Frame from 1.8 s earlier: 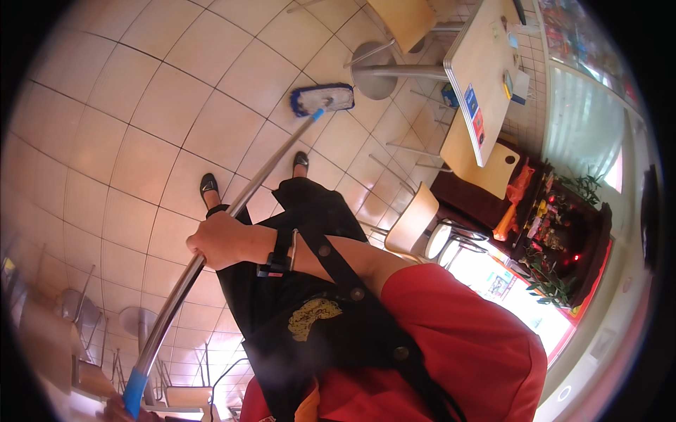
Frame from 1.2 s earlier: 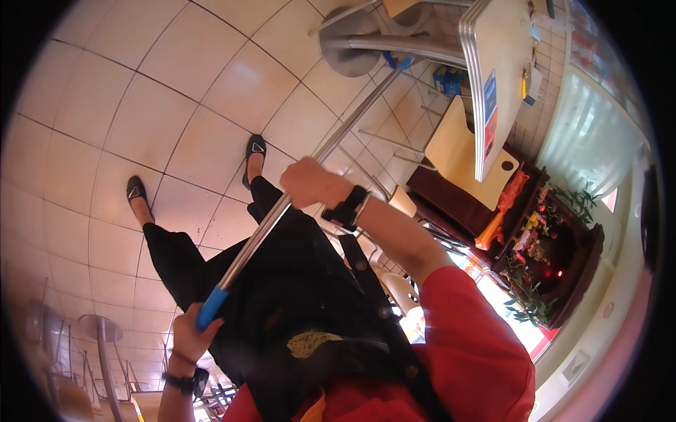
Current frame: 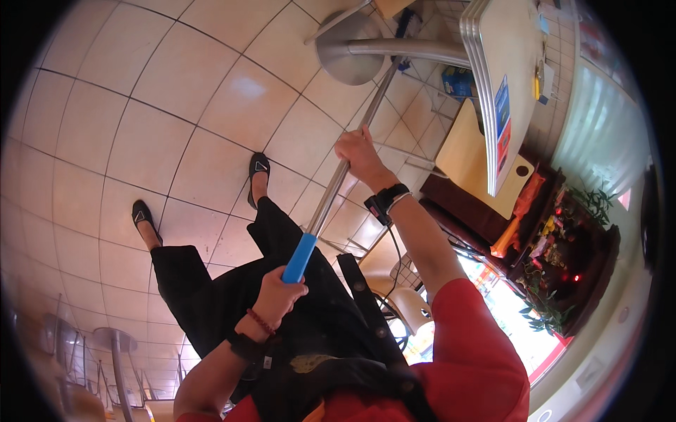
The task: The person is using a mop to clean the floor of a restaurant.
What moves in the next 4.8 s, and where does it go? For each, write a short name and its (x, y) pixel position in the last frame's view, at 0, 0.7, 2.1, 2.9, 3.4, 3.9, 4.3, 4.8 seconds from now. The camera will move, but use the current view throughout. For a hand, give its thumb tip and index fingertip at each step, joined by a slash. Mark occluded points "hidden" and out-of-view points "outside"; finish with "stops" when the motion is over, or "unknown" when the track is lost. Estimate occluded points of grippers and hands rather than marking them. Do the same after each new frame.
flat mop with metal pole and blue grip: (340, 174) (352, 161) (379, 168) (254, 222) (140, 266) (145, 123) (242, 18) (69, 228)
left hand: (302, 291)/(296, 284) (321, 248)/(309, 238) (312, 318)/(305, 309) (137, 413)/(125, 402) outside (129, 336)/(121, 320) (130, 163)/(126, 142) unknown
right hand: (341, 156)/(342, 158) (367, 138)/(359, 133) (359, 192)/(358, 193) (211, 258)/(215, 258) (140, 324)/(138, 320) (195, 90)/(189, 88) (299, 4)/outside (139, 165)/(137, 160)

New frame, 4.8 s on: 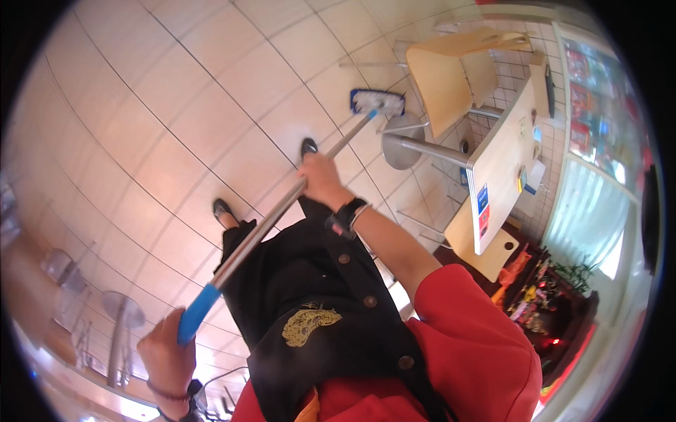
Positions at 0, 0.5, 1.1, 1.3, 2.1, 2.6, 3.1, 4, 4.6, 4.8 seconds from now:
flat mop with metal pole and blue grip: (293, 195) (290, 196) (448, 122) (453, 125) (206, 102) (296, 158) (410, 241) (37, 109) (327, 215) (362, 266)
left hand: (185, 334)/(180, 313) outside (566, 231)/(555, 170) unknown
right hand: (302, 183)/(303, 180) (238, 228)/(240, 226) (393, 104)/(397, 102) (370, 102)/(376, 100) (116, 109)/(113, 107) (267, 141)/(268, 138) (372, 209)/(376, 203) (38, 97)/(42, 92) (306, 191)/(309, 189) (337, 240)/(339, 234)

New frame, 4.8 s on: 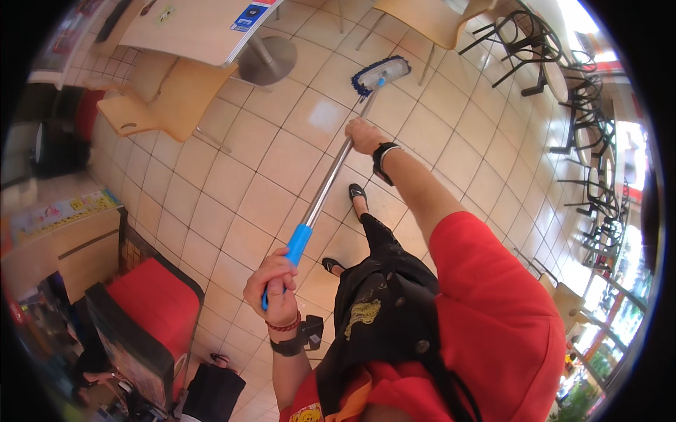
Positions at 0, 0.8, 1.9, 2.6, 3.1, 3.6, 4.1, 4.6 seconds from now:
flat mop with metal pole and blue grip: (340, 158) (260, 378) (355, 186) (401, 164) (408, 200) (290, 332) (287, 340) (400, 218)
left hand: (276, 277)/(287, 271) outside (259, 351)/(260, 341) (291, 256)/(305, 255) (320, 342)/(329, 337) outside outside (348, 318)/(354, 308)
right hand: (353, 140)/(349, 137) (268, 344)/(267, 341) (345, 189)/(346, 183) (395, 157)/(395, 153) (389, 190)/(387, 184) (265, 331)/(266, 328) (266, 342)/(264, 339) (404, 191)/(403, 185)

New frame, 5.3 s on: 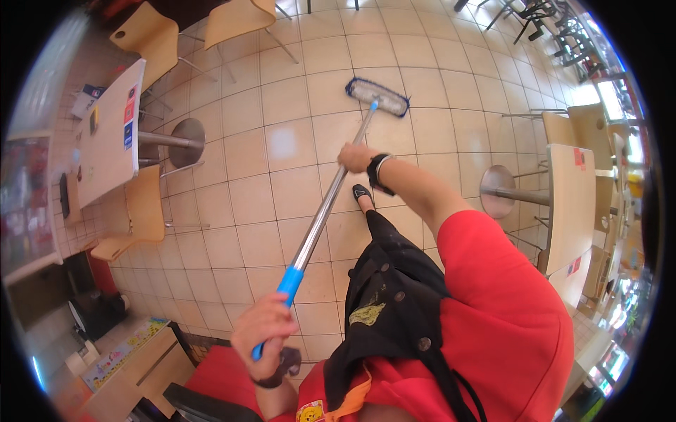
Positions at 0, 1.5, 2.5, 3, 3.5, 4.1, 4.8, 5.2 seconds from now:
flat mop with metal pole and blue grip: (337, 184) (334, 164) (332, 310) (321, 362) (375, 207) (470, 144) (376, 344) (365, 325)
left hand: (276, 348)/(285, 339) (298, 265)/(297, 256) outside outside (315, 312)/(323, 303) (474, 184)/(479, 183) outside outside
right hand: (342, 175)/(343, 174) (342, 146)/(338, 142) (321, 292)/(318, 292) (306, 379)/(304, 377) (376, 189)/(372, 185) (463, 140)/(459, 134) (332, 339)/(326, 338) (334, 334)/(332, 331)

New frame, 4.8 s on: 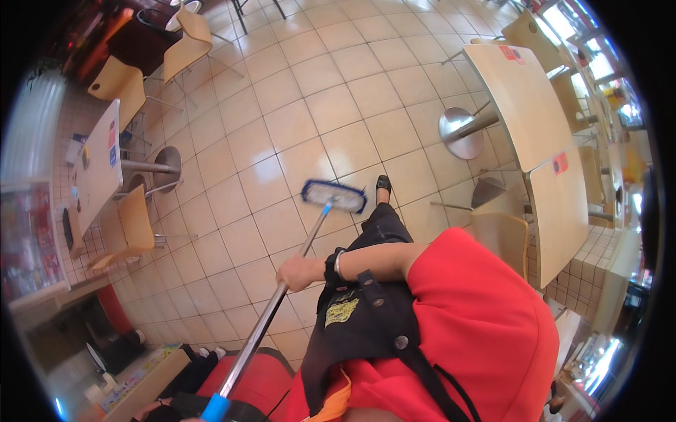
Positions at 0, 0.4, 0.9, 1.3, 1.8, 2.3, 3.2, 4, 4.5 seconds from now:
flat mop with metal pole and blue grip: (300, 253) (297, 245) (378, 112) (414, 106) (328, 182) (349, 94) (412, 52) (309, 239) (343, 206)
left hand: outside outside (321, 158)/(323, 151) (353, 119)/(365, 115) (157, 385)/(172, 377) (302, 162)/(304, 158) (400, 52)/(407, 54) (172, 401)/(181, 393) (186, 305)/(194, 302)
right hand: (289, 287)/(285, 288) (287, 279)/(286, 276) (386, 111)/(383, 108) (414, 119)/(411, 116) (302, 228)/(302, 227) (341, 112)/(340, 110) (401, 66)/(400, 57) (297, 249)/(299, 245) (341, 211)/(339, 210)

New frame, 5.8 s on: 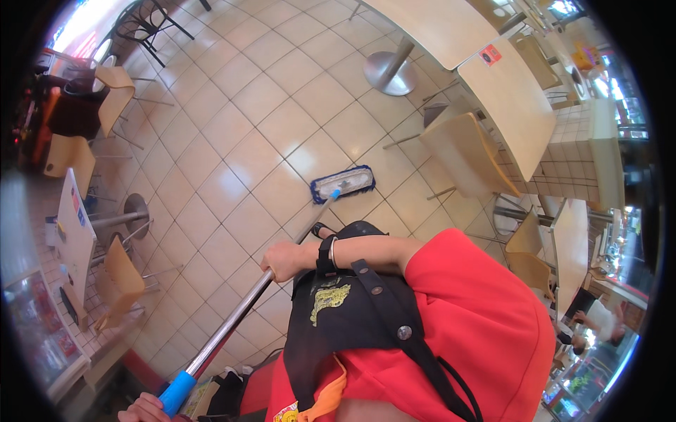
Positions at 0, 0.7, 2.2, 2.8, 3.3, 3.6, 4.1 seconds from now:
flat mop with metal pole and blue grip: (266, 279) (394, 238) (385, 363) (423, 345) (497, 279) (530, 288) (541, 309)
left hand: outside/(144, 421) (332, 335)/(344, 328) outside outside (504, 364)/(505, 353) (563, 373)/(569, 350) (572, 384)/(580, 369)
right hand: (276, 276)/(274, 273) (386, 221)/(382, 217) (370, 339)/(366, 337) (412, 327)/(410, 325) (469, 252)/(470, 252) (483, 267)/(486, 265) (498, 293)/(498, 285)

